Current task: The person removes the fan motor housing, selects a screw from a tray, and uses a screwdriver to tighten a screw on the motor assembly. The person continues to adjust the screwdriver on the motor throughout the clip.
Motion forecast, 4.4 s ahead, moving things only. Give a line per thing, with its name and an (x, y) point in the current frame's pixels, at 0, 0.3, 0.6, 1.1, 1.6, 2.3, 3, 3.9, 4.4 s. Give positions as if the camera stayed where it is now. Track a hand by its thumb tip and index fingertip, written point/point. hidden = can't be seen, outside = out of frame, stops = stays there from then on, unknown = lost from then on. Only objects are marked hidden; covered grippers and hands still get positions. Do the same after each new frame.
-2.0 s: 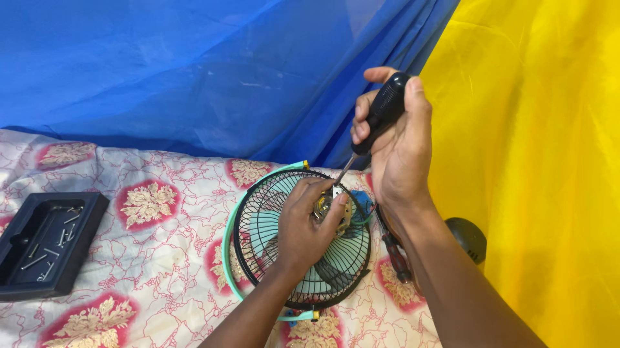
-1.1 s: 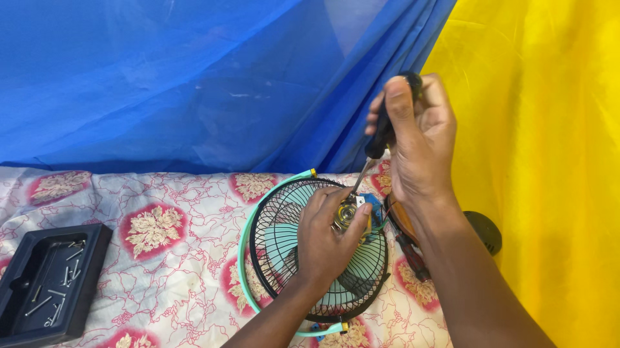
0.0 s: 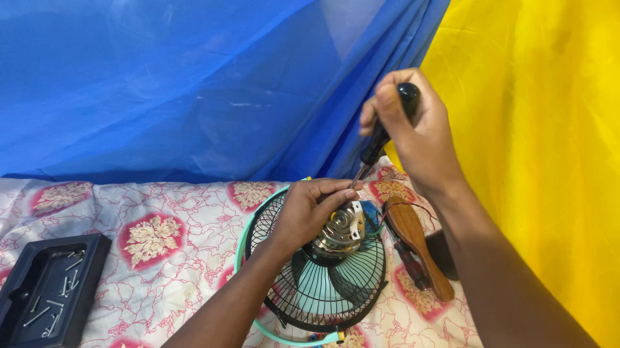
black-handled screwdriver: (381, 138) (372, 135) (366, 137) (358, 139) (386, 147) (379, 146) (371, 143) (365, 141) (372, 142)
right hand: (378, 83)/(374, 90) (380, 102)/(375, 96) (341, 102)/(379, 107) (385, 112)/(375, 103) (375, 114)/(403, 111) (367, 101)/(389, 114) (379, 96)/(369, 98) (370, 110)/(373, 95) (348, 104)/(385, 107)

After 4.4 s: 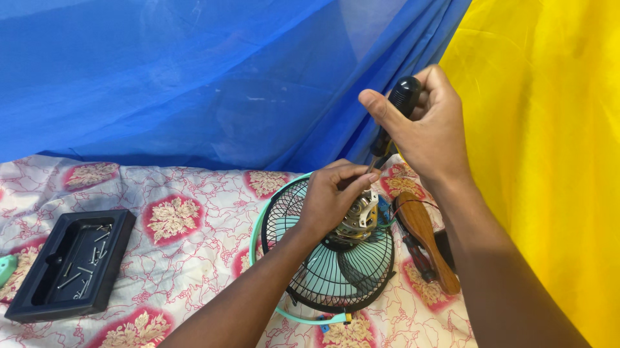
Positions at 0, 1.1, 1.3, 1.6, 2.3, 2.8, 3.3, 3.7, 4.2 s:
black-handled screwdriver: (387, 130) (390, 130) (396, 131) (394, 128) (400, 130) (392, 129) (390, 131) (388, 127) (388, 144)
left hand: (373, 178)/(376, 169) (366, 178)/(375, 171) (366, 179)/(375, 173) (368, 177)/(373, 173) (374, 177)/(375, 172) (367, 176)/(375, 170) (363, 177)/(372, 173) (361, 174)/(370, 173) (372, 182)/(365, 174)
right hand: (368, 92)/(402, 97) (391, 82)/(414, 92) (385, 81)/(420, 95) (442, 63)/(386, 84) (398, 86)/(389, 103) (424, 61)/(387, 103) (419, 42)/(400, 103) (420, 13)/(415, 87) (435, 44)/(412, 106)

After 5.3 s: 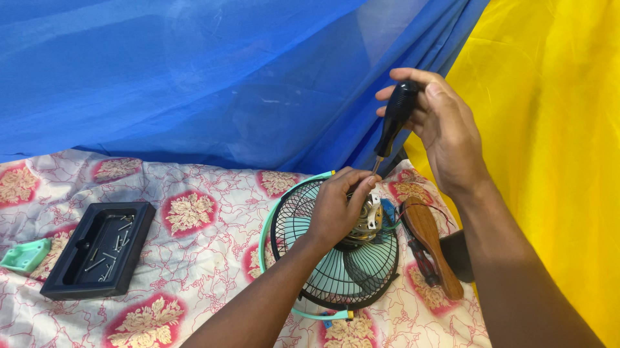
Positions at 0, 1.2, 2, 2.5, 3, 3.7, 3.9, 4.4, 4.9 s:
black-handled screwdriver: (390, 130) (390, 134) (399, 138) (393, 136) (389, 136) (396, 137) (389, 135) (404, 140) (402, 142)
left hand: (373, 179)/(377, 175) (379, 183)/(375, 180) (380, 186)/(376, 182) (380, 182)/(373, 185) (373, 185)/(374, 181) (369, 186)/(373, 180) (368, 185)/(375, 179) (371, 190)/(374, 181) (372, 194)/(373, 181)
right hand: (433, 87)/(402, 83) (420, 94)/(392, 93) (415, 91)/(392, 87) (391, 93)/(400, 101) (403, 94)/(415, 89) (391, 89)/(407, 77) (407, 101)/(390, 87) (411, 96)/(408, 85) (375, 97)/(420, 111)

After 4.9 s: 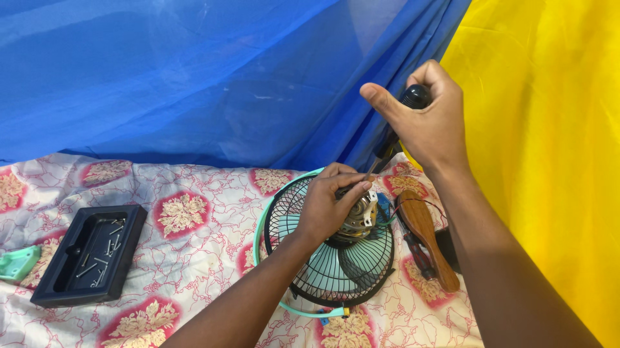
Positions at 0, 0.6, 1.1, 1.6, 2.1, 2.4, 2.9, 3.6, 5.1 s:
black-handled screwdriver: (394, 132) (388, 126) (389, 130) (378, 122) (399, 132) (387, 125) (390, 129) (392, 126) (377, 133)
right hand: (365, 88)/(412, 100) (387, 85)/(415, 77) (383, 91)/(412, 89) (412, 83)/(386, 80) (385, 91)/(414, 87) (418, 78)/(386, 85) (366, 95)/(391, 92) (378, 78)/(394, 85) (367, 100)/(393, 103)

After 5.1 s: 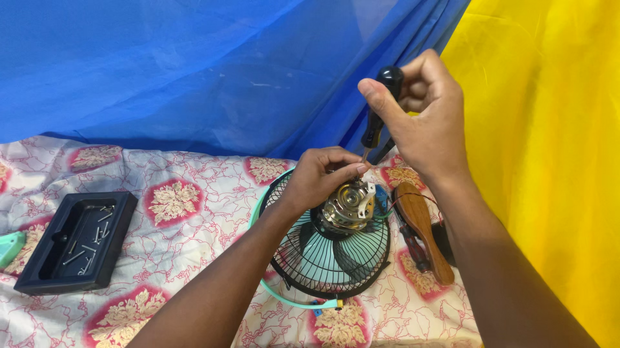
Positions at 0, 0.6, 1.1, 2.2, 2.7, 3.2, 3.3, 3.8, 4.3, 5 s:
black-handled screwdriver: (376, 118) (377, 117) (376, 119) (360, 121) (386, 120) (385, 118) (380, 118) (379, 119) (372, 114) (383, 118)
right hand: (365, 81)/(394, 86) (367, 78)/(398, 76) (394, 61)/(371, 70) (368, 93)/(389, 72) (400, 69)/(398, 72) (371, 73)/(410, 80) (357, 76)/(403, 83) (371, 81)/(399, 85) (400, 78)/(377, 69) (374, 82)/(395, 68)

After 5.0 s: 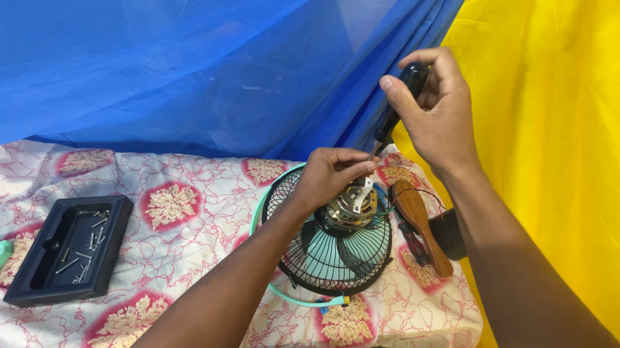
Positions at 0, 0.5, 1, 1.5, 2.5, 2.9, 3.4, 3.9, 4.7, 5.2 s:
right hand: (385, 79)/(404, 67) (381, 80)/(419, 84) (409, 68)/(392, 57) (386, 78)/(412, 71) (423, 80)/(412, 71) (400, 77)/(422, 76) (410, 77)/(406, 66) (394, 84)/(423, 73) (397, 73)/(399, 67) (405, 73)/(422, 77)

